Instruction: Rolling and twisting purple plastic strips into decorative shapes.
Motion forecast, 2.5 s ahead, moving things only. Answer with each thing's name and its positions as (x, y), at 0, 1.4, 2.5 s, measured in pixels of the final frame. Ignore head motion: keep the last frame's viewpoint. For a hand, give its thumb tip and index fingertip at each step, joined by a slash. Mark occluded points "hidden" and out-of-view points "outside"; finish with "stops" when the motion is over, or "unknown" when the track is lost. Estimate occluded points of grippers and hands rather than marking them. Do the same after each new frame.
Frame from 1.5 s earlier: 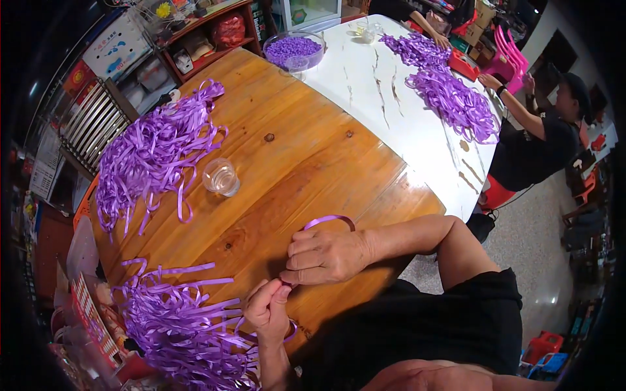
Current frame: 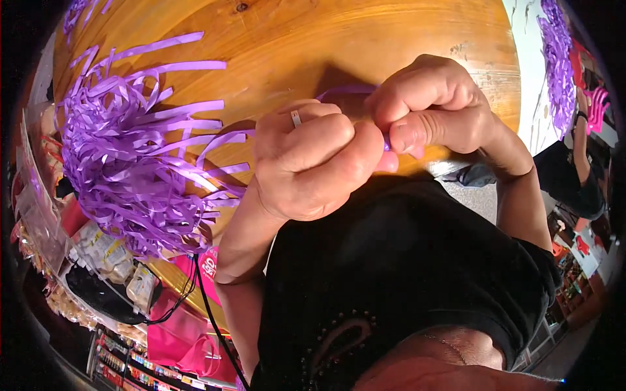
purple ribbon strip with bead: (385, 143) (367, 82) (360, 64)
left hand: (384, 148)/(374, 138) (368, 106)/(353, 72) (325, 84)/(327, 74)
right hand: (397, 150)/(396, 147) (386, 86)/(366, 68) (393, 70)/(376, 49)

